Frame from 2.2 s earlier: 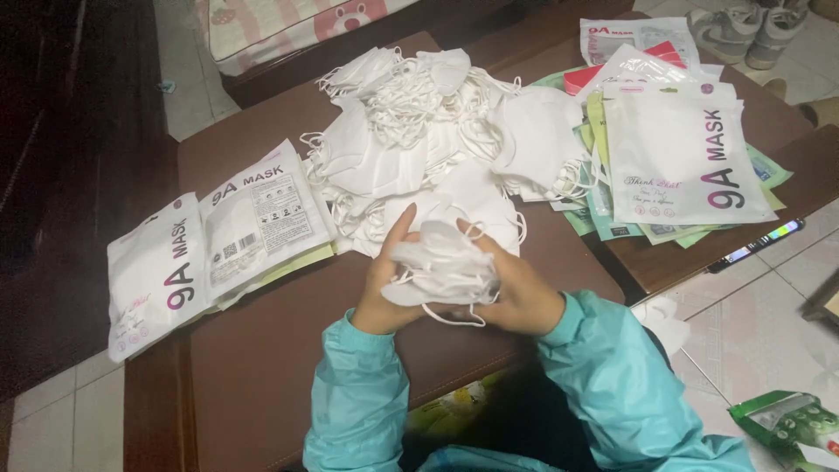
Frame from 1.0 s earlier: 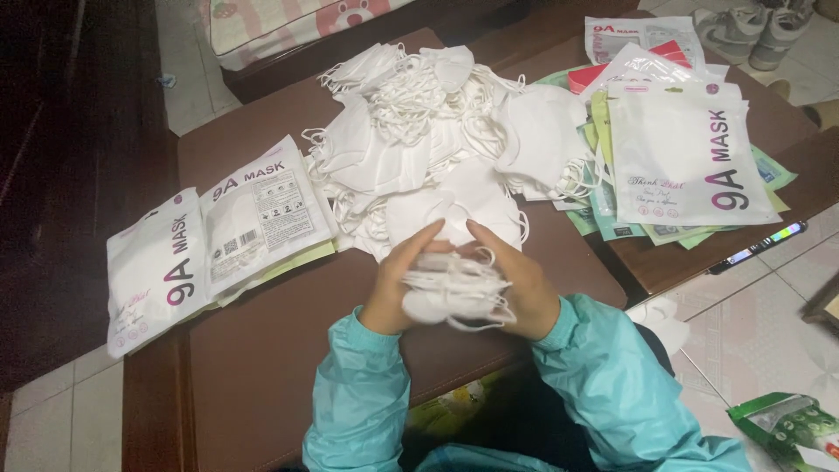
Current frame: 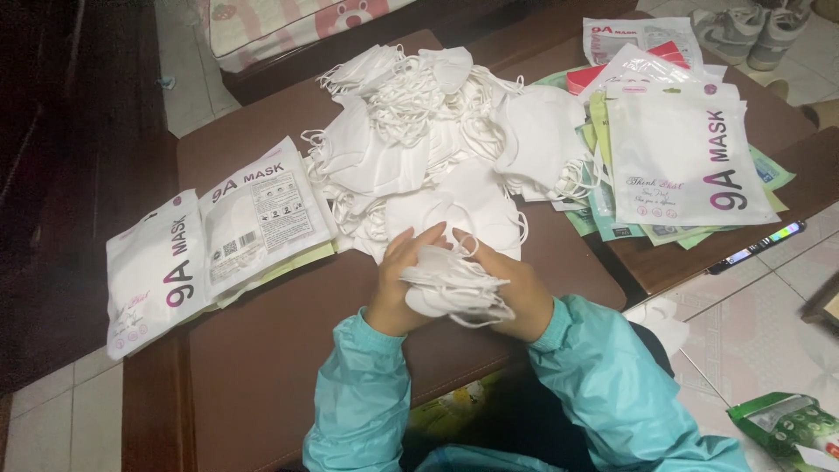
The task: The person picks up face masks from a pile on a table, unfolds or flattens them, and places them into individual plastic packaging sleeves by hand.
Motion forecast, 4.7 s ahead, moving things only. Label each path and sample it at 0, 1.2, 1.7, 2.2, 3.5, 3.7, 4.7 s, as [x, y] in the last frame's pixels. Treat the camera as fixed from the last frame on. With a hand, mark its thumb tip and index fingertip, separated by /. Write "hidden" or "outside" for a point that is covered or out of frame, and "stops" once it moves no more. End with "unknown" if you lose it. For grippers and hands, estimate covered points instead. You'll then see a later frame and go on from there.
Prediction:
stack of white face masks: [452, 282] [410, 256] [387, 238] [396, 246] [427, 251] stops
single white face mask: hidden [467, 262] [527, 198] [448, 228] hidden hidden hidden
left hand: [468, 288]/[443, 226] [377, 229]/[375, 206] [353, 223]/[355, 208] [363, 218]/[383, 209] [375, 217]/[394, 201] [392, 224]/[396, 207] [404, 230]/[420, 215]
right hand: [453, 292]/[459, 229] [483, 279]/[479, 244] [568, 214]/[559, 212] [495, 239]/[485, 236] [477, 248]/[478, 221] [474, 251]/[516, 195] [474, 282]/[467, 245]

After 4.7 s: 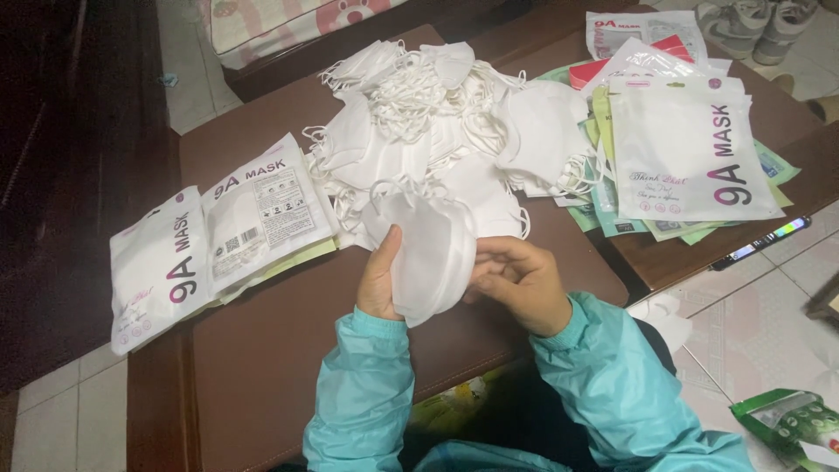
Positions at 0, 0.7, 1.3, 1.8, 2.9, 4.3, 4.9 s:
right hand: [476, 281]/[469, 245] [484, 264]/[485, 231] [482, 269]/[499, 218] [479, 272]/[472, 259] [485, 270]/[489, 234] [489, 264]/[474, 247] [496, 261]/[482, 240]

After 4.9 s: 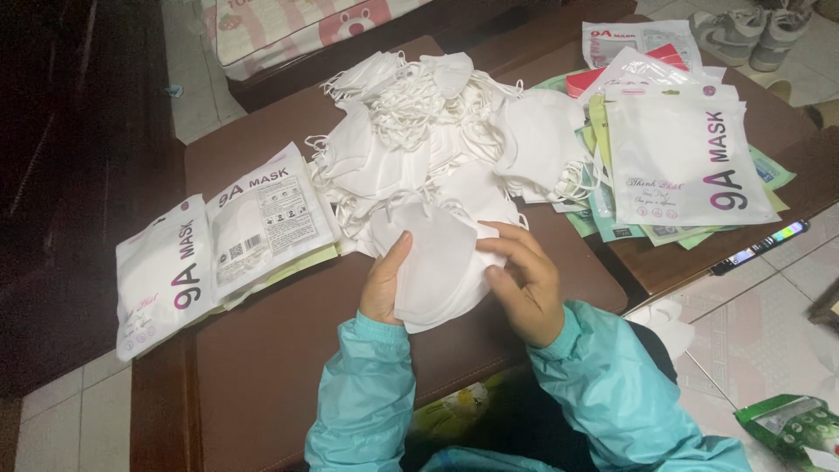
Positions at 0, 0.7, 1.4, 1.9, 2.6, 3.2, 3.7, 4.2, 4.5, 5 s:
stack of white face masks: [433, 262] [430, 262] [460, 252] [482, 242] [493, 227] [494, 233] stops
left hand: [408, 235]/[420, 218] [415, 242]/[403, 218] [479, 290]/[456, 248] [421, 245]/[428, 224] [433, 264]/[436, 229] [454, 276]/[444, 243] [462, 291]/[449, 232] [462, 294]/[453, 236] [456, 279]/[449, 245] [453, 273]/[449, 242]
right hand: [494, 265]/[480, 245] [495, 265]/[479, 246] [474, 281]/[479, 232] [500, 252]/[510, 213] [502, 236]/[513, 200] [503, 232]/[503, 217] [510, 230]/[501, 229] [511, 230]/[499, 232] [512, 232]/[500, 236] [512, 224]/[507, 221]

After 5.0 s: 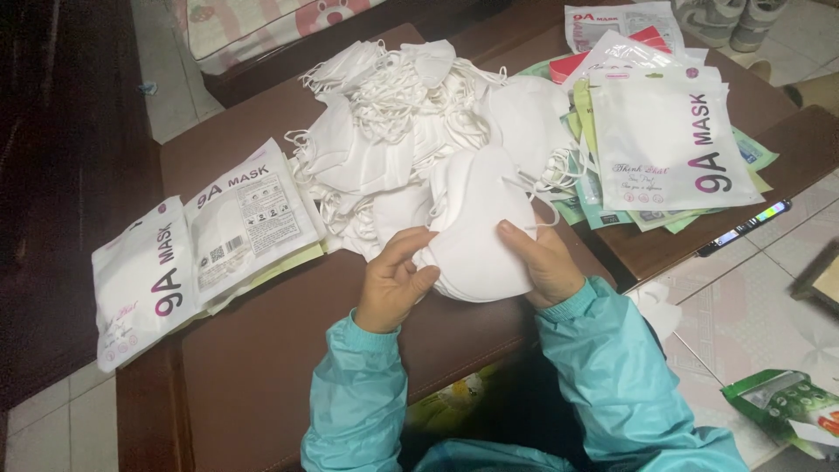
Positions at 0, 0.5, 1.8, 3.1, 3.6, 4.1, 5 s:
stack of white face masks: [480, 228] [476, 229] [427, 233] [400, 222] [402, 224] [391, 232] [127, 443]
white 9A MASK plastic sleeve: [667, 139] [667, 139] [667, 139] [657, 133] [655, 135] [629, 156] [264, 328]
left hand: [436, 268]/[431, 237] [451, 285]/[431, 225] [416, 237]/[398, 208] [404, 228]/[386, 199] [404, 231]/[385, 200] [390, 237]/[373, 205] [156, 457]/[111, 424]
right hand: [493, 216]/[488, 213] [480, 229]/[493, 208] [460, 261]/[470, 202] [694, 185]/[749, 172] [682, 190]/[728, 189] [691, 192]/[691, 206] [252, 463]/[240, 448]

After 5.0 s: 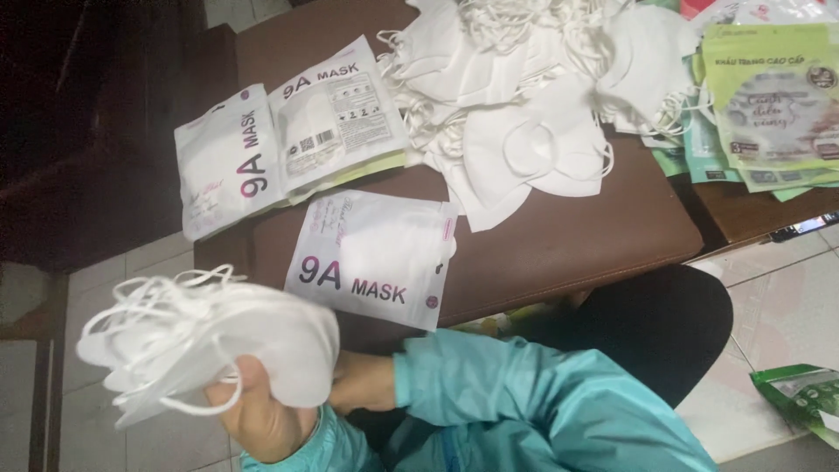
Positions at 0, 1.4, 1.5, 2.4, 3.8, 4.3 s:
stack of white face masks: [216, 344] [465, 250] [458, 256] [472, 241] [462, 257] [459, 260]
white 9A MASK plastic sleeve: [374, 258] [374, 258] [374, 258] [334, 263] [319, 269] [317, 267]
left hand: [244, 363]/[194, 321] [415, 266]/[421, 260] [407, 266]/[416, 269] [385, 290]/[385, 303] [352, 296]/[352, 300] [345, 297]/[345, 302]
right hand: [315, 383]/[298, 366] [477, 254]/[477, 228] [475, 256]/[468, 233] [412, 308]/[395, 297] [475, 256]/[501, 206] [482, 248]/[485, 216]

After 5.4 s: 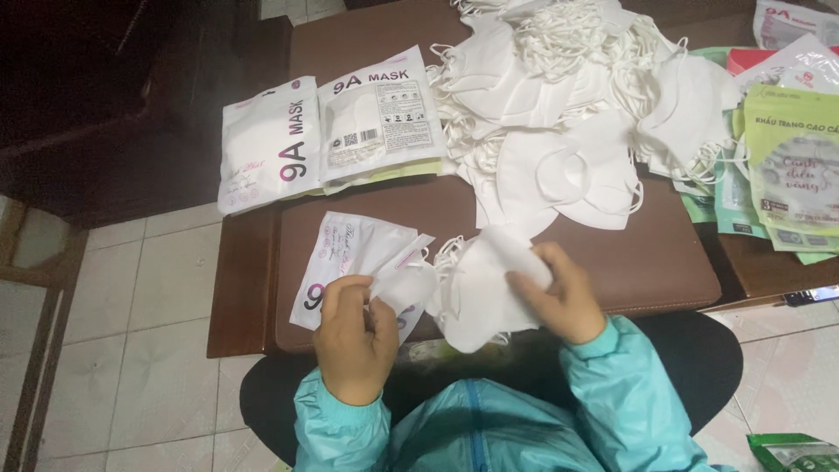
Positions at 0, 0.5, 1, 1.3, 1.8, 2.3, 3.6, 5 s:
stack of white face masks: [488, 286] [448, 295] [453, 276] [440, 289] [400, 297] [392, 301] hidden hidden
white 9A MASK plastic sleeve: [359, 269] [359, 267] [368, 286] [364, 295] [370, 310] [377, 309] [387, 330] [222, 128]
left hand: [373, 301]/[371, 305] [373, 294]/[374, 302] [423, 305]/[423, 307] [421, 305]/[419, 319] [451, 328]/[452, 296] [455, 330]/[461, 320] [358, 368]/[360, 322] [197, 143]/[174, 126]
right hand: [513, 275]/[525, 265] [482, 280]/[491, 246] [482, 278]/[492, 247] [452, 300]/[445, 285] [438, 314]/[447, 334] [419, 313]/[406, 308] [481, 316]/[514, 221] [483, 290]/[472, 276]

